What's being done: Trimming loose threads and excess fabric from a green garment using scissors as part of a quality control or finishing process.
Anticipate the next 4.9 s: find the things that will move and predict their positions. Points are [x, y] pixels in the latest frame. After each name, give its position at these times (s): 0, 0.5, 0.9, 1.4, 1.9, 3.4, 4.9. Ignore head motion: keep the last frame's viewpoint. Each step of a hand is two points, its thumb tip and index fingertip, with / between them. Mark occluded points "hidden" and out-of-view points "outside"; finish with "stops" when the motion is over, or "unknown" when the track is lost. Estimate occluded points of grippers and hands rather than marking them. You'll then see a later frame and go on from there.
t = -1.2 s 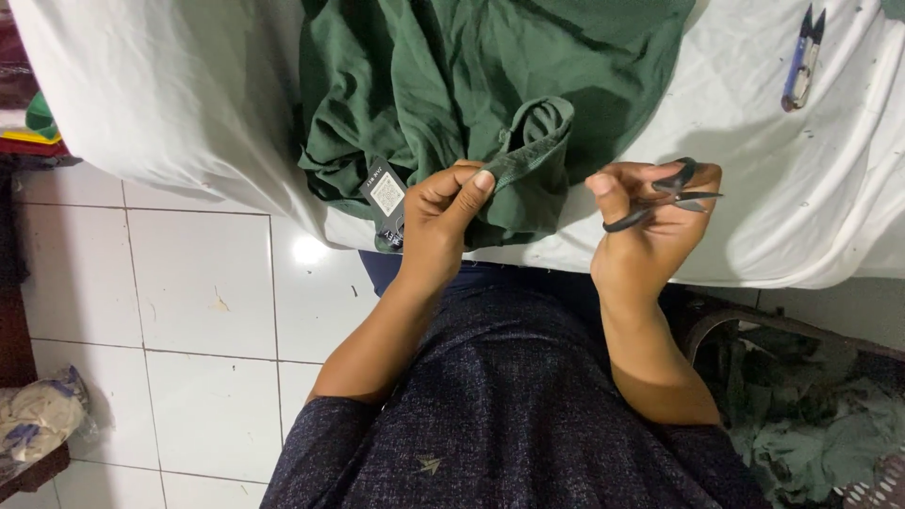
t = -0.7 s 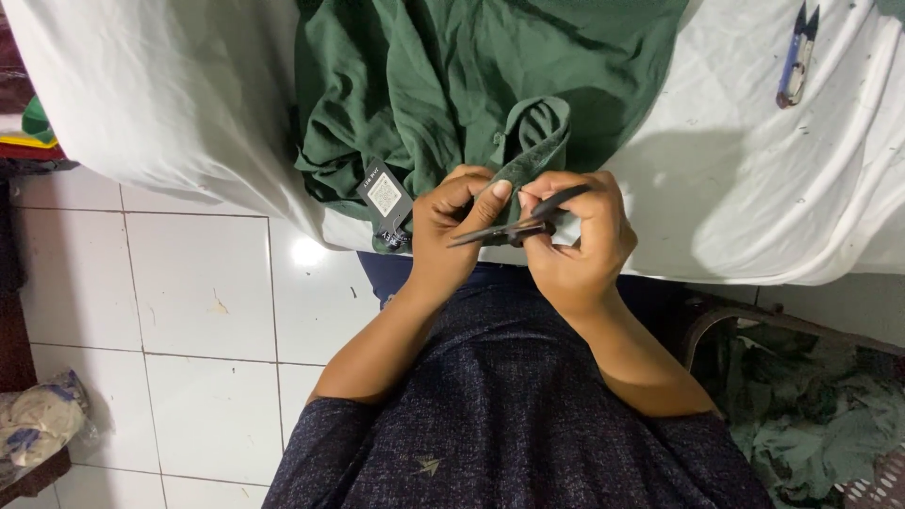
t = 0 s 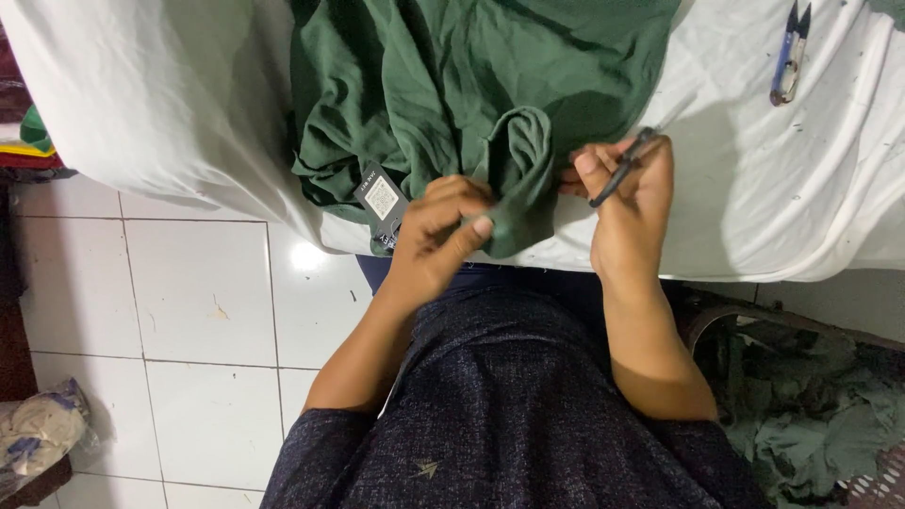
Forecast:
green garment: [470, 102] [469, 109] [471, 111] [442, 95] [443, 102] outside [509, 36]
black-handled scissors: [626, 165] [579, 205] [618, 187] [621, 137] [592, 104] hidden [711, 140]
left hand: [496, 218]/[503, 230] [510, 198]/[507, 206] [451, 175]/[467, 197] [369, 175]/[367, 129] [352, 199]/[345, 238] outside [374, 57]/[383, 71]
right hand: [579, 151]/[614, 155] [524, 212]/[569, 183] [567, 184]/[615, 174] [579, 138]/[631, 121] [571, 115]/[607, 96] unknown

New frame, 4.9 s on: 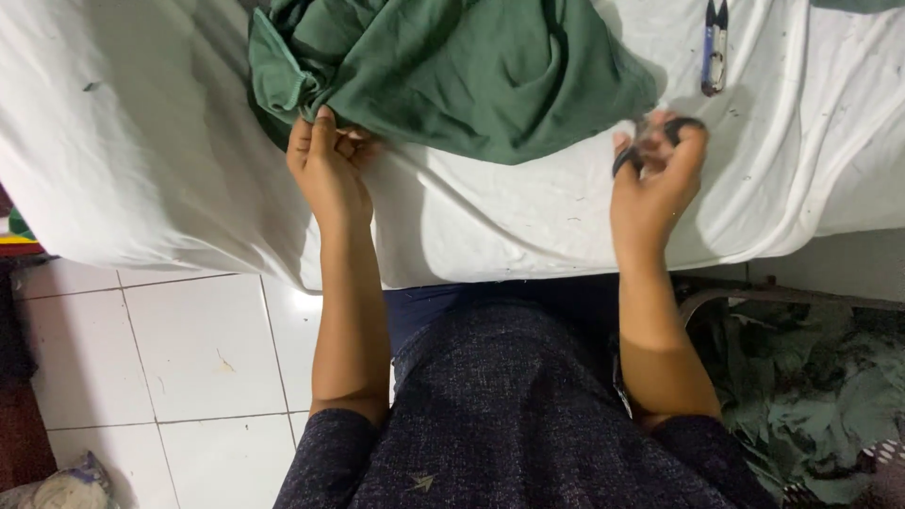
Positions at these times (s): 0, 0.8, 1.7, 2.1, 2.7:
green garment: [445, 73] [413, 94] [405, 100] [399, 102] [395, 106]
black-handled scissors: [648, 141] [632, 154] [525, 202] [598, 184] [589, 193]
left hand: [324, 112]/[334, 123] [369, 162]/[360, 167] [488, 158]/[490, 187] [482, 163]/[486, 185] [439, 166]/[450, 184]
right hand: [617, 134]/[662, 123] [596, 156]/[629, 156] [510, 174]/[534, 183] [551, 169]/[585, 175] [552, 197]/[592, 176]

